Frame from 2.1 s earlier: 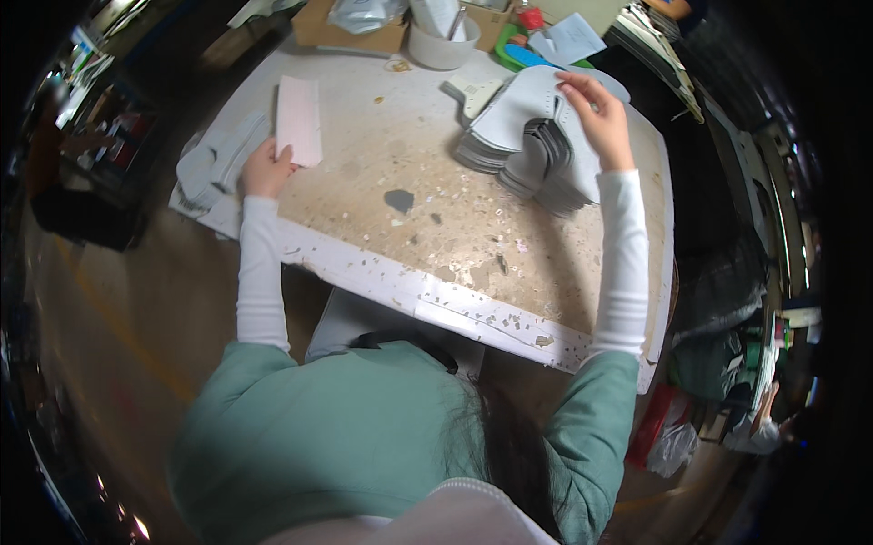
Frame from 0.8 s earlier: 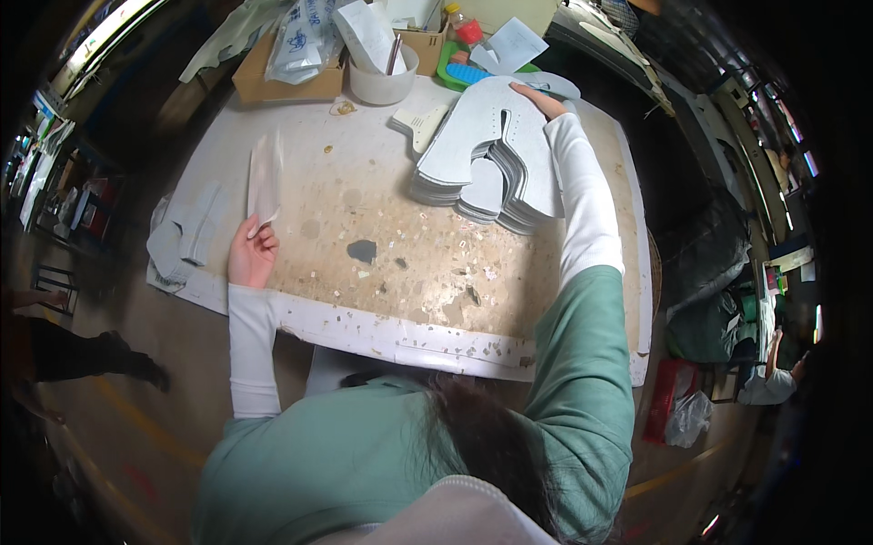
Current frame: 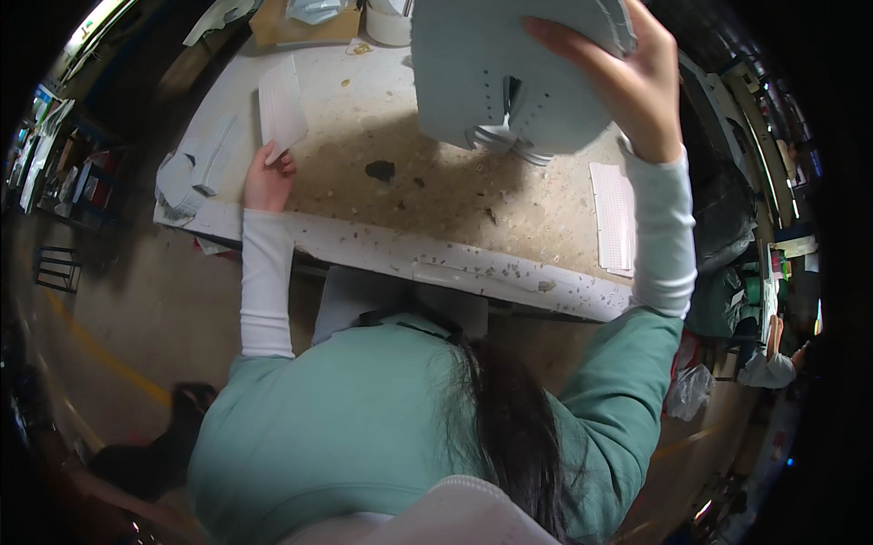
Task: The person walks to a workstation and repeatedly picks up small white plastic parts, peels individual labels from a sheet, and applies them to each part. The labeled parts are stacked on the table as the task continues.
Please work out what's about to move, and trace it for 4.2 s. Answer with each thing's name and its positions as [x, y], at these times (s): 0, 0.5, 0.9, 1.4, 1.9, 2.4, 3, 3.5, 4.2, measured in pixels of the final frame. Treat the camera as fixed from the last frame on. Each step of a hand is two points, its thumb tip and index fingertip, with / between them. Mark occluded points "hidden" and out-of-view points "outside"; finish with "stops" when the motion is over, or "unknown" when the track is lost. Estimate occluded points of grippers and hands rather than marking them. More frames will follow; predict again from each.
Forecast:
pink and white label sheet: [281, 106] [202, 129] [203, 154] [171, 176] [282, 163] [363, 160] [431, 227] [427, 218] [442, 211]
stack of pale gray shoe upper cutouts: [511, 68] [390, 200] [387, 211] [341, 145] [338, 147] [330, 127] stops
left hand: [271, 143]/[276, 143] [204, 181]/[206, 168] [209, 203]/[211, 193] [185, 227]/[188, 212] [271, 232]/[282, 210] [325, 208]/[316, 178] [386, 213]/[390, 205] [376, 203]/[382, 199] [373, 206]/[382, 204]
right hand: [534, 26]/outside [386, 135]/[401, 111] [364, 123]/[364, 121] [415, 87]/[422, 90] [428, 140]/[419, 145] [460, 158]/[445, 147] [409, 198]/[401, 184] [406, 197]/[403, 185] [393, 201]/[381, 179]

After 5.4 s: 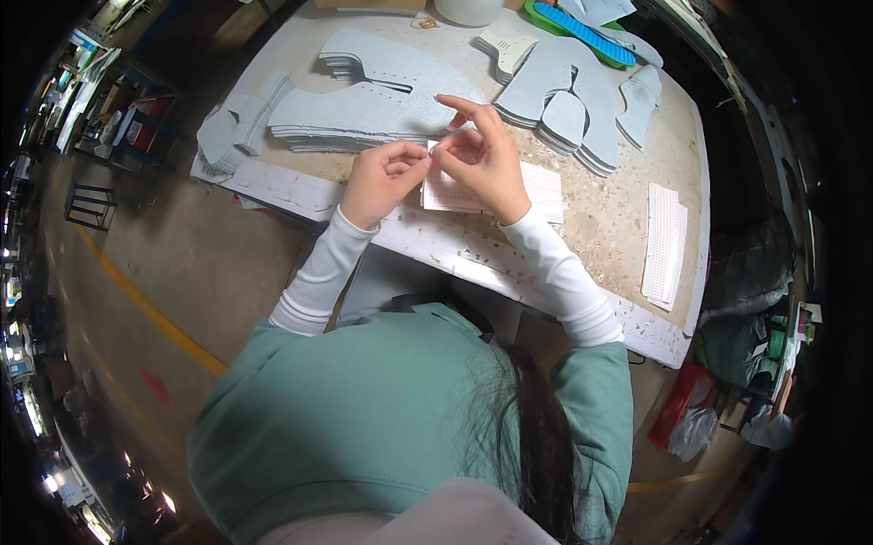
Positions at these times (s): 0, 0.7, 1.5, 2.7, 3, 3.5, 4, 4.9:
left hand: [425, 166]/[428, 157] [402, 156]/[396, 155] [436, 116]/[438, 94] [425, 104]/[440, 97] [435, 142]/[426, 111] [422, 108]/[423, 97] [413, 123]/[420, 109] [424, 123]/[434, 109]
right hand: [442, 153]/[439, 100] [469, 112]/[465, 93] [483, 86]/[484, 82] [470, 104]/[478, 89] [469, 101]/[467, 91] [489, 100]/[495, 91] [493, 94]/[500, 83] [455, 117]/[463, 105]

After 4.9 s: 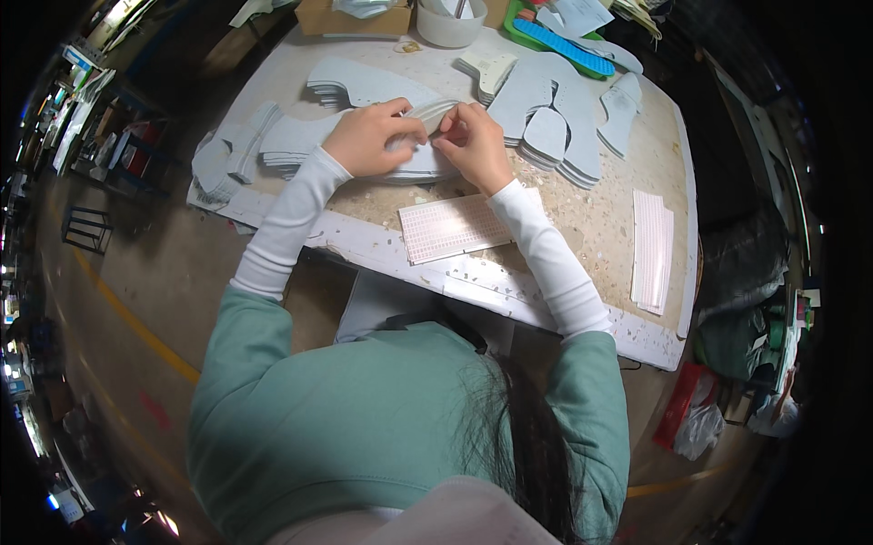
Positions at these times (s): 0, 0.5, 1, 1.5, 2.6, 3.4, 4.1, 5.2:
pink and white label sheet: [467, 225] [467, 225] [475, 224] [435, 200] [427, 206] [474, 187] [447, 197] [418, 220]
stack of pale gray shoe upper cutouts: [372, 119] [373, 123] [360, 132] [369, 126] stops
left hand: [410, 148]/[418, 134] [403, 136]/[405, 128] [258, 104]/[248, 98] [459, 181]/[465, 149] [418, 198]/[423, 182] [455, 164]/[461, 148] [445, 174]/[444, 169] [434, 191]/[431, 190]
right hand: [440, 140]/[446, 128] [523, 147]/[526, 139] [527, 207]/[530, 188] [483, 163]/[486, 140] [485, 171]/[485, 172] [483, 174]/[484, 155] [502, 168]/[510, 140] [486, 185]/[489, 175]

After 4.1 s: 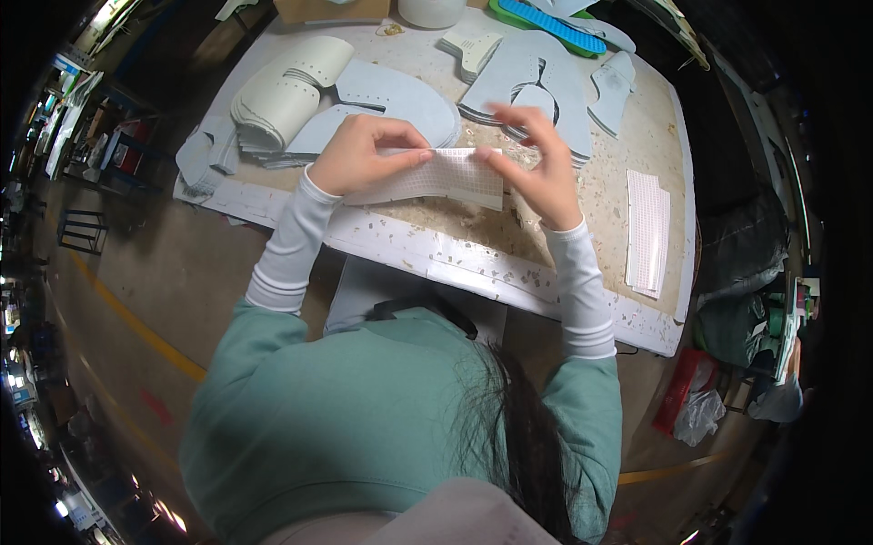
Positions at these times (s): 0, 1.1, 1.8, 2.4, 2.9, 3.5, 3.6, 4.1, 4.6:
pink and white label sheet: [426, 178] [399, 204] [403, 208] [407, 216] [419, 220] stops
left hand: [424, 155]/[424, 150] [415, 173]/[412, 172] [419, 178]/[418, 178] [424, 185]/[429, 182] [427, 168]/[438, 148] [405, 154]/[399, 128] [400, 147]/[402, 126] [404, 147]/[409, 112] [407, 143]/[410, 121]
right hand: [483, 147]/[492, 117] [468, 165]/[471, 155] [460, 175]/[449, 135] [460, 183]/[435, 147] [476, 151]/[477, 125] [428, 114]/[431, 111] [445, 104]/[448, 101] [436, 118]/[434, 114] [435, 117]/[437, 110]

